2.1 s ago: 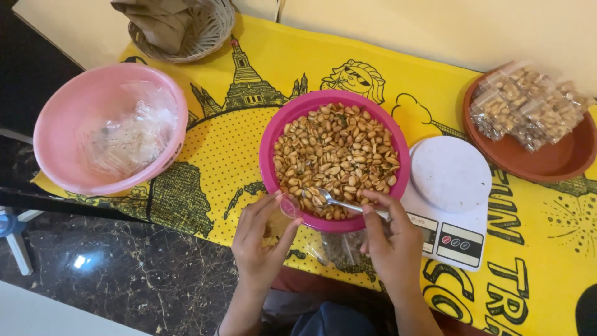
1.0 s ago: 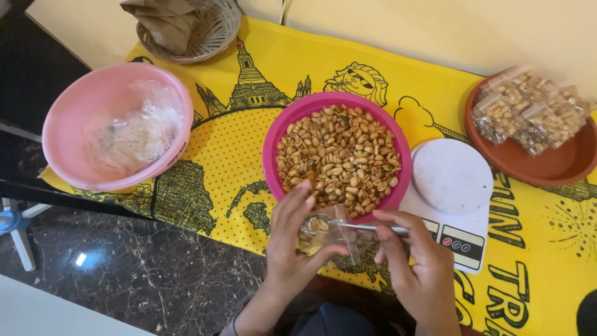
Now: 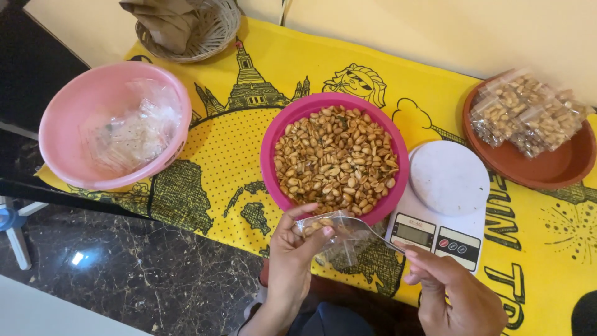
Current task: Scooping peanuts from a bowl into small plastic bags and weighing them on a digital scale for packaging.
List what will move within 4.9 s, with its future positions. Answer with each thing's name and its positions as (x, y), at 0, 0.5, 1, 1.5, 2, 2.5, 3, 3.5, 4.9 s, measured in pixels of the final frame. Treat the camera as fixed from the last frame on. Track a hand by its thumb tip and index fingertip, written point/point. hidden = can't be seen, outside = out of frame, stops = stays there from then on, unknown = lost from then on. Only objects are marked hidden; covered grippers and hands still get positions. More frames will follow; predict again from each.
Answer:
metal spoon: (375, 234) (373, 240) (386, 251) (393, 260) (387, 282) (394, 263) (340, 190) (323, 194) (345, 189)
small clear zip bag for peanuts: (328, 230) (335, 236) (347, 249) (353, 259) (338, 290) (330, 279) (305, 266) (295, 256) (287, 246)
left hand: (329, 231)/(316, 206) (338, 240)/(327, 212) (342, 248)/(345, 225) (342, 250)/(352, 237) (342, 266)/(343, 277) (334, 260)/(341, 260) (302, 254)/(316, 246) (292, 240)/(303, 237) (281, 228)/(291, 225)
right hand: (425, 257)/(410, 244) (417, 257)/(405, 248) (426, 266)/(419, 255) (437, 268)/(427, 266) (429, 278)/(414, 291) (441, 274)/(431, 268) (354, 211)/(356, 198) (339, 206)/(336, 185) (376, 196)/(360, 201)

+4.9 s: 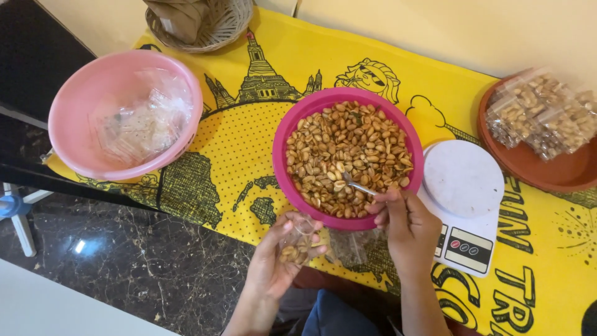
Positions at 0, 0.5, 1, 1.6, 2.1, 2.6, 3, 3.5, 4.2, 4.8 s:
metal spoon: (359, 187) (367, 189) (369, 215) (388, 213) (396, 194) (410, 178) (419, 185) (436, 199) (436, 200) (350, 176)
small clear zip bag for peanuts: (298, 243) (300, 243) (316, 252) (330, 232) (350, 201) (356, 191) (362, 191) (360, 197) (354, 210) (278, 194)
left hand: (292, 224)/(302, 222) (295, 224)/(305, 221) (311, 226)/(330, 218) (330, 197)/(347, 207) (361, 175)/(373, 182) (358, 165)/(377, 177) (360, 168)/(380, 166) (371, 205)/(382, 199) (353, 190)/(374, 199) (257, 178)/(278, 164)
right hand: (391, 194)/(374, 199) (408, 195)/(389, 201) (421, 216)/(398, 228) (450, 228)/(423, 230) (447, 199)/(427, 205) (438, 170)/(418, 176) (443, 189)/(427, 182) (472, 205)/(453, 201) (480, 208)/(464, 200) (365, 188)/(359, 177)

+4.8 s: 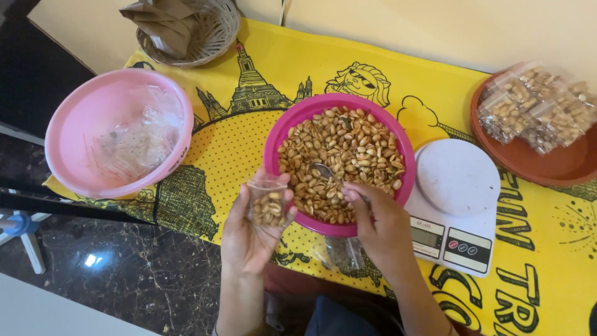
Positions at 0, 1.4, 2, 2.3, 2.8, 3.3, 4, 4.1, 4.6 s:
metal spoon: (340, 182) (366, 174) (408, 177) (400, 189) (407, 171) (346, 178) (369, 172) (384, 170) (374, 174)
small clear zip bag for peanuts: (268, 203) (286, 200) (339, 217) (344, 217) (303, 206) (260, 200) (282, 204) (295, 206) (281, 204)
left hand: (245, 189)/(267, 173) (266, 181)/(288, 173) (331, 191)/(351, 183) (338, 188)/(365, 192) (287, 181)/(312, 180) (238, 182)/(258, 181) (262, 181)/(285, 179) (275, 183)/(299, 182) (260, 182)/(286, 179)
right hand: (355, 193)/(349, 182) (401, 175)/(381, 171) (461, 160)/(428, 174) (441, 180)/(411, 189) (438, 174)/(421, 174) (360, 173)/(352, 181) (402, 162)/(383, 171) (418, 158)/(396, 167) (400, 161)/(383, 173)

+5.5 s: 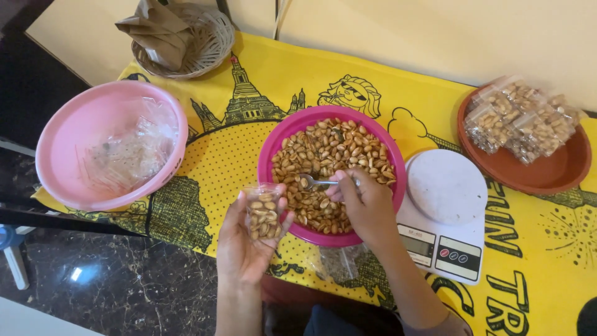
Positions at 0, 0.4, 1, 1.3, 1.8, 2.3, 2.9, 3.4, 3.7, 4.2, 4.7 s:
metal spoon: (327, 182) (329, 182) (378, 179) (379, 183) (379, 176) (387, 168) (385, 169) (388, 171) (388, 176) (385, 176) (394, 167)
small clear zip bag for peanuts: (263, 213) (262, 213) (305, 220) (322, 216) (326, 201) (332, 197) (330, 198) (329, 196) (328, 199) (326, 198) (322, 197)
left hand: (243, 195)/(263, 187) (244, 195)/(263, 187) (289, 196)/(312, 188) (312, 193)/(334, 190) (329, 199)/(334, 184) (337, 199)/(332, 179) (337, 195)/(329, 179) (336, 190)/(330, 179) (338, 191)/(331, 182) (333, 193)/(329, 184) (325, 189)/(325, 182)
right hand: (340, 174)/(331, 181) (345, 169)/(332, 176) (415, 160)/(394, 173) (412, 165)/(388, 181) (412, 165)/(388, 174) (429, 154)/(398, 166) (431, 154)/(400, 165) (434, 150)/(403, 168) (432, 154)/(401, 171) (431, 150)/(407, 167) (443, 164)/(413, 169)

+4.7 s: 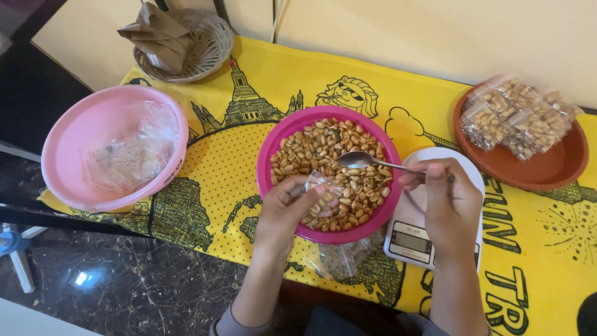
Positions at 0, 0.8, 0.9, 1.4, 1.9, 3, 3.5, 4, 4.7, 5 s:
metal spoon: (390, 165) (385, 186) (385, 187) (378, 187) (369, 203) (350, 195) stops
small clear zip bag for peanuts: (320, 196) (323, 199) (323, 199) (322, 199) (324, 206) (465, 203) (442, 188) stops
left hand: (323, 188)/(323, 181) (331, 188)/(330, 182) (331, 189)/(329, 182) (328, 187)/(325, 181) (326, 199)/(326, 192) (394, 268)/(394, 272) (377, 256)/(372, 281) (382, 263)/(366, 290) (369, 260)/(368, 282) (378, 279)/(403, 275)
right hand: (436, 161)/(409, 167) (427, 181)/(400, 190) (426, 182)/(397, 190) (418, 182)/(392, 192) (392, 205)/(385, 198) (491, 213)/(491, 208) (539, 231)/(521, 240) (592, 253)/(575, 258) (568, 248)/(568, 248) (569, 255)/(549, 265)

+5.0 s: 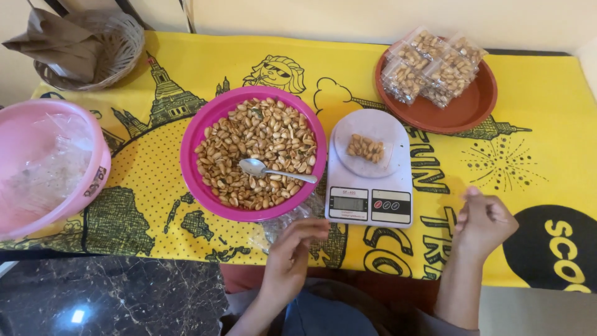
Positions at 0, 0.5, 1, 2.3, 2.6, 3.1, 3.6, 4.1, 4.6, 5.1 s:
small clear zip bag for peanuts: (368, 148) (368, 148) (368, 148) (368, 148) (368, 148) (368, 148) (368, 148) (374, 157) (317, 269) (281, 229)
left hand: (310, 245)/(328, 236) (308, 282)/(306, 276) (258, 249)/(245, 246) (320, 291)/(322, 265) (322, 295)/(331, 272) (298, 313)/(288, 311) (320, 320)/(306, 317) (318, 294)/(313, 295) (311, 285)/(321, 230) (279, 230)/(294, 218)
right hand: (479, 187)/(465, 200) (386, 292)/(392, 290) (444, 256)/(446, 259) (443, 335)/(440, 319) (419, 301)/(416, 287) (357, 317)/(343, 307) (381, 177)/(387, 141) (384, 172)/(376, 147) (323, 278)/(301, 263) (299, 186)/(306, 170)

